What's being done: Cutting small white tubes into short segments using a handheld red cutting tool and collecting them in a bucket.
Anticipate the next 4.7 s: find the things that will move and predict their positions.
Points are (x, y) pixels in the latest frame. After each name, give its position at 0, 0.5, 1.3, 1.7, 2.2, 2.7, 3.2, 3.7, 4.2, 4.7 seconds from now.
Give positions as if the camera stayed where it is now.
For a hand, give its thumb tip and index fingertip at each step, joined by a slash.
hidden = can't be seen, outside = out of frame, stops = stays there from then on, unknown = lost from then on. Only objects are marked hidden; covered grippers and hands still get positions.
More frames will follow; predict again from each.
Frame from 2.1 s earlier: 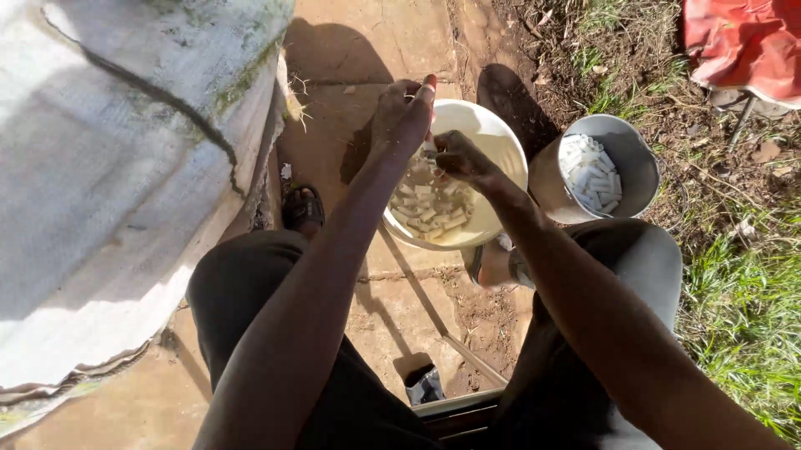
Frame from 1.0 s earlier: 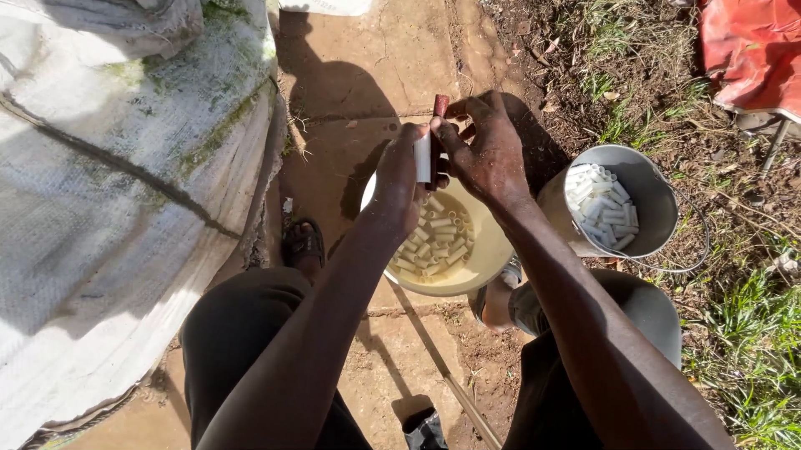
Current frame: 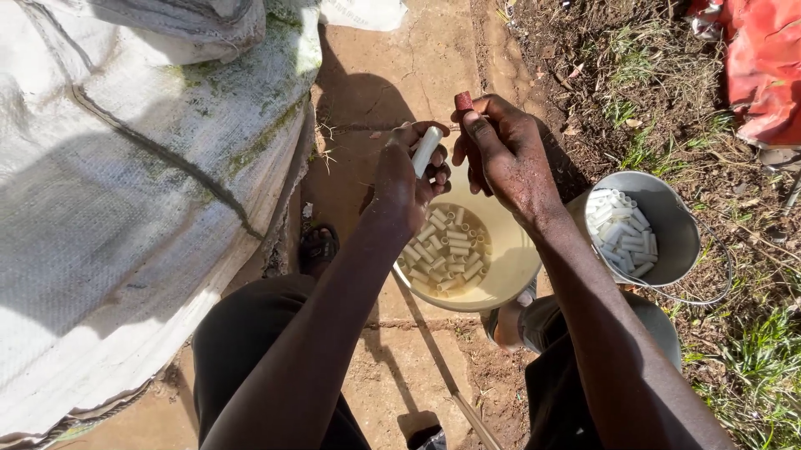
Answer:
folded red sandpaper: (469, 125) (446, 132) (435, 151) (452, 154) (450, 160) (454, 159) (452, 125) (454, 142) (447, 139) (442, 150)
left hand: (410, 126)/(443, 128) (416, 124)/(437, 135) (401, 118)/(428, 136) (400, 129)/(434, 149) (412, 128)/(438, 142) (400, 129)/(435, 148) (422, 123)/(440, 127) (416, 118)/(442, 117) (422, 113)/(430, 122) (415, 122)/(420, 132)
right hand: (466, 115)/(449, 127) (445, 138)/(442, 121) (430, 151)/(433, 147) (442, 146)/(443, 147) (430, 144)/(431, 148) (433, 149)/(434, 155) (443, 124)/(447, 123) (454, 118)/(460, 127) (451, 141)/(443, 137) (429, 150)/(431, 149)

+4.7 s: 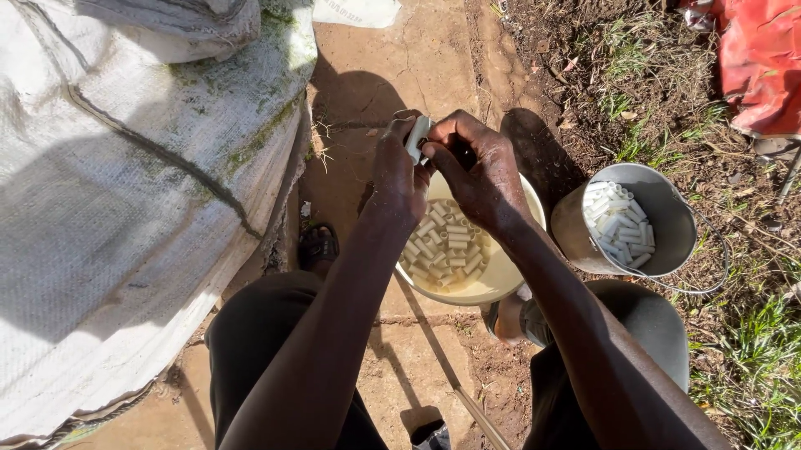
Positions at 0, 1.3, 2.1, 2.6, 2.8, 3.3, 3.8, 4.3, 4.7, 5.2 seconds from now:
folded red sandpaper: (438, 145) hidden hidden (446, 122) (451, 123) (413, 151) (417, 150) (451, 138) (451, 123) (424, 180)
short white tube: (417, 139) (421, 136) (416, 138) (427, 142) (424, 139) (425, 134) (418, 143) (421, 149) (431, 150) (416, 134)
left hand: (411, 118)/(416, 129) (417, 122)/(420, 123) (412, 123)/(416, 125) (427, 121)/(433, 125) (424, 114)/(431, 122) (392, 117)/(425, 125) (384, 117)/(427, 124) (379, 111)/(432, 126) (394, 106)/(442, 133) (371, 123)/(428, 126)
right hand: (426, 145)/(427, 145) (416, 152)/(421, 155) (412, 155)/(416, 155) (446, 118)/(443, 118) (445, 120)/(446, 110) (409, 147)/(417, 142) (413, 146)/(420, 143) (444, 110)/(446, 115) (448, 113)/(452, 118) (414, 147)/(422, 143)

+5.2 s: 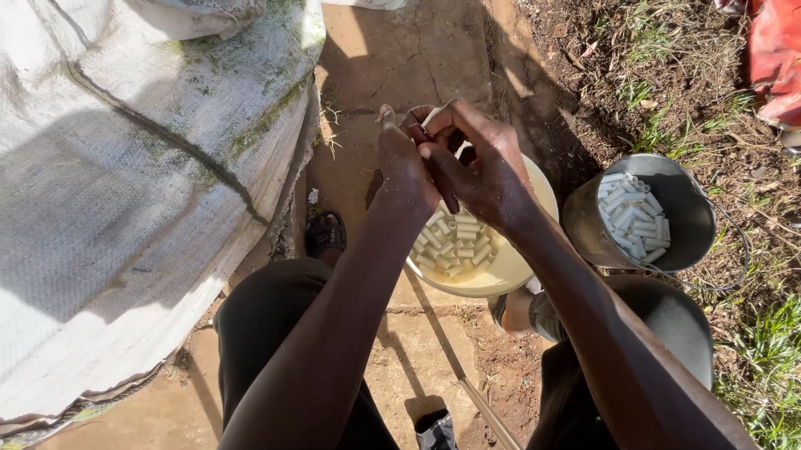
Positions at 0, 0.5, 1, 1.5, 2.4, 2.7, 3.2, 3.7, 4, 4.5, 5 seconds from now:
folded red sandpaper: (437, 169) (428, 139) (446, 137) (462, 150) (436, 167) (479, 132) (440, 165) (411, 138) (437, 158) (450, 151) (445, 148)
short white tube: (429, 121) (423, 149) (427, 145) (438, 143) (427, 151) (440, 138) (428, 149) (430, 153) (431, 157) (441, 137) (452, 115)
left hand: (382, 109)/(441, 113) (385, 104)/(441, 112) (387, 107)/(444, 123) (400, 105)/(451, 115) (389, 120)/(432, 130) (421, 112)/(446, 119) (404, 112)/(439, 119) (382, 112)/(433, 116) (387, 110)/(432, 133) (448, 98)/(461, 114) (433, 92)/(467, 86)
right hand: (427, 135)/(435, 130) (418, 139)/(426, 136) (431, 137)/(438, 135) (448, 115)/(456, 120) (430, 130)/(439, 133) (479, 90)/(484, 96) (433, 124)/(439, 124) (419, 129)/(424, 134) (432, 124)/(437, 128) (455, 109)/(452, 118) (443, 120)/(462, 116)

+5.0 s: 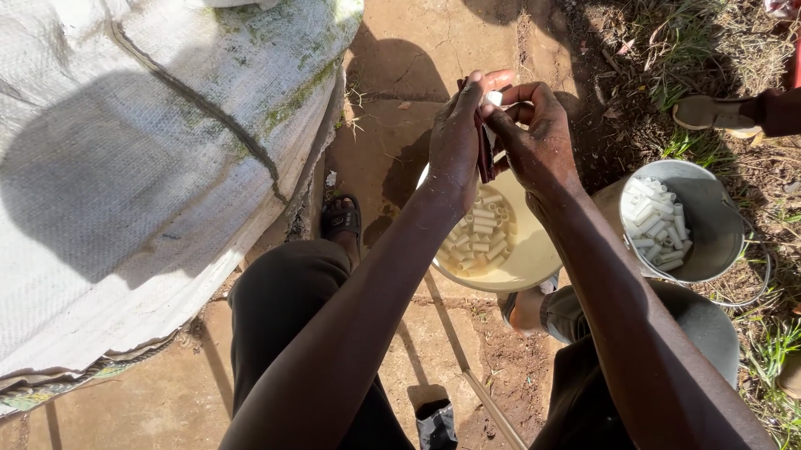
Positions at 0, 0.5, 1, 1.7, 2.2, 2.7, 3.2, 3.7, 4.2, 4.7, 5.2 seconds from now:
folded red sandpaper: (481, 135) (466, 144) (477, 127) (471, 116) (469, 118) (473, 121) (465, 116) (461, 110) (457, 106) (452, 107) (445, 105)
short white tube: (492, 101) (510, 113) (501, 114) (491, 106) (496, 119) (496, 117) (492, 132) (487, 132) (478, 133) (473, 119) (502, 118)
left hand: (475, 75)/(510, 71) (443, 85)/(476, 107) (483, 103)/(485, 123) (466, 95)/(480, 101) (467, 96)/(477, 81) (478, 96)/(491, 77) (465, 95)/(479, 77) (462, 89)/(477, 70) (459, 88)/(475, 69) (453, 92)/(471, 72) (449, 70)/(462, 45)
right hand: (483, 105)/(501, 102) (525, 103)/(507, 100) (513, 104)/(495, 104) (487, 103)/(489, 86) (485, 130)/(484, 105) (483, 118)/(474, 97) (477, 137)/(470, 115) (469, 132)/(464, 115) (457, 134)/(461, 108) (441, 127)/(448, 109) (481, 99)/(480, 105)

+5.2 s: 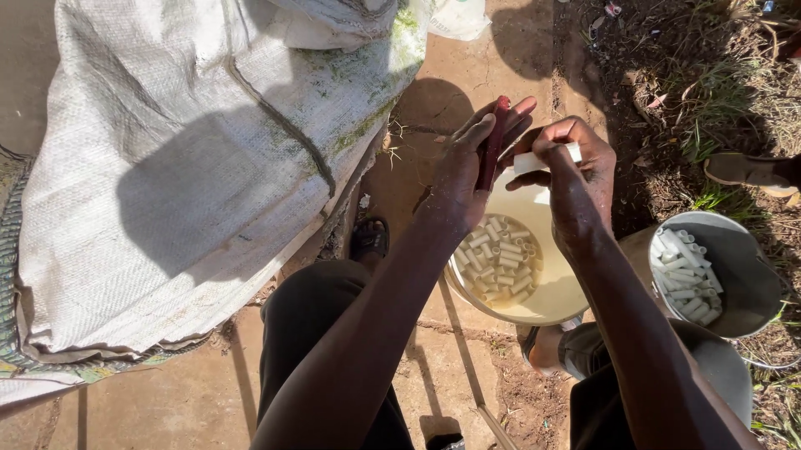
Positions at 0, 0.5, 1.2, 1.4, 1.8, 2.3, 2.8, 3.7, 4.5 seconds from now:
folded red sandpaper: (493, 143) (502, 145) (512, 149) (515, 142) (515, 145) (540, 142) (550, 133) (526, 145) (531, 142)
short white tube: (547, 157) (552, 159) (558, 153) (561, 148) (544, 170) (568, 163) (567, 152) (565, 132) (573, 132)
left hand: (501, 113)/(513, 92) (509, 118)/(516, 97) (508, 114)/(504, 114) (510, 109)/(503, 117) (516, 106)/(511, 80) (525, 116)/(529, 121) (541, 141)/(541, 139) (521, 141)/(523, 137) (526, 130)/(527, 137)
right hand: (529, 140)/(526, 145) (508, 145)/(509, 152) (515, 137)/(529, 149) (521, 130)/(532, 141) (523, 126)/(525, 144) (553, 113)/(559, 115) (557, 129)/(560, 135) (558, 132)/(573, 118) (558, 123)/(564, 128)

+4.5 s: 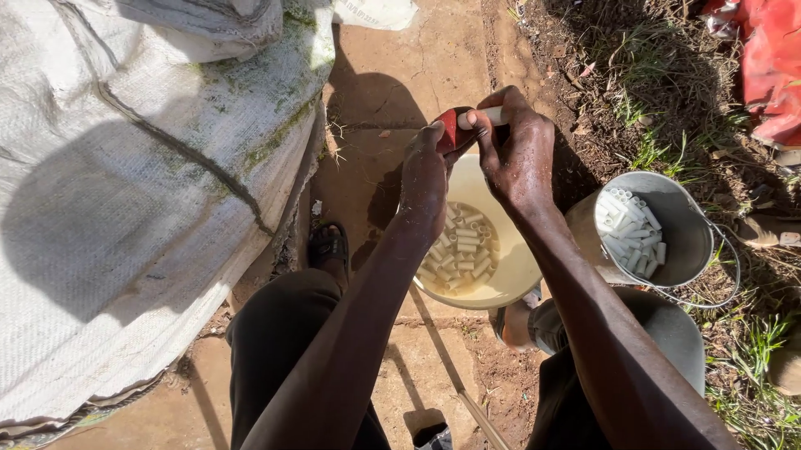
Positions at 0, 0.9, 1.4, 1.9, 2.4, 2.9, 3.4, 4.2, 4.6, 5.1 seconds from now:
folded red sandpaper: (452, 131) (449, 140) (448, 149) (442, 136) (439, 134) (439, 131) (433, 137) (447, 145) (433, 148) (443, 142)
short white tube: (483, 117) (478, 123) (478, 120) (461, 130) (466, 130) (471, 121) (458, 135) (488, 153) (468, 233) (464, 234)
left hand: (442, 121)/(449, 127) (433, 122)/(450, 126) (429, 131)/(446, 133) (422, 128)/(433, 132) (423, 128)/(436, 123) (419, 127)/(440, 124) (414, 124)/(430, 125) (421, 132)/(427, 139) (413, 133)/(430, 140) (419, 135)/(447, 131)
right hand: (467, 110)/(474, 115) (455, 119)/(465, 119) (465, 110)/(476, 113) (465, 121)/(456, 130) (463, 114)/(461, 140) (460, 117)/(472, 131) (447, 141)/(459, 126) (475, 157)/(480, 146) (458, 244)/(469, 236) (453, 260)/(460, 259)

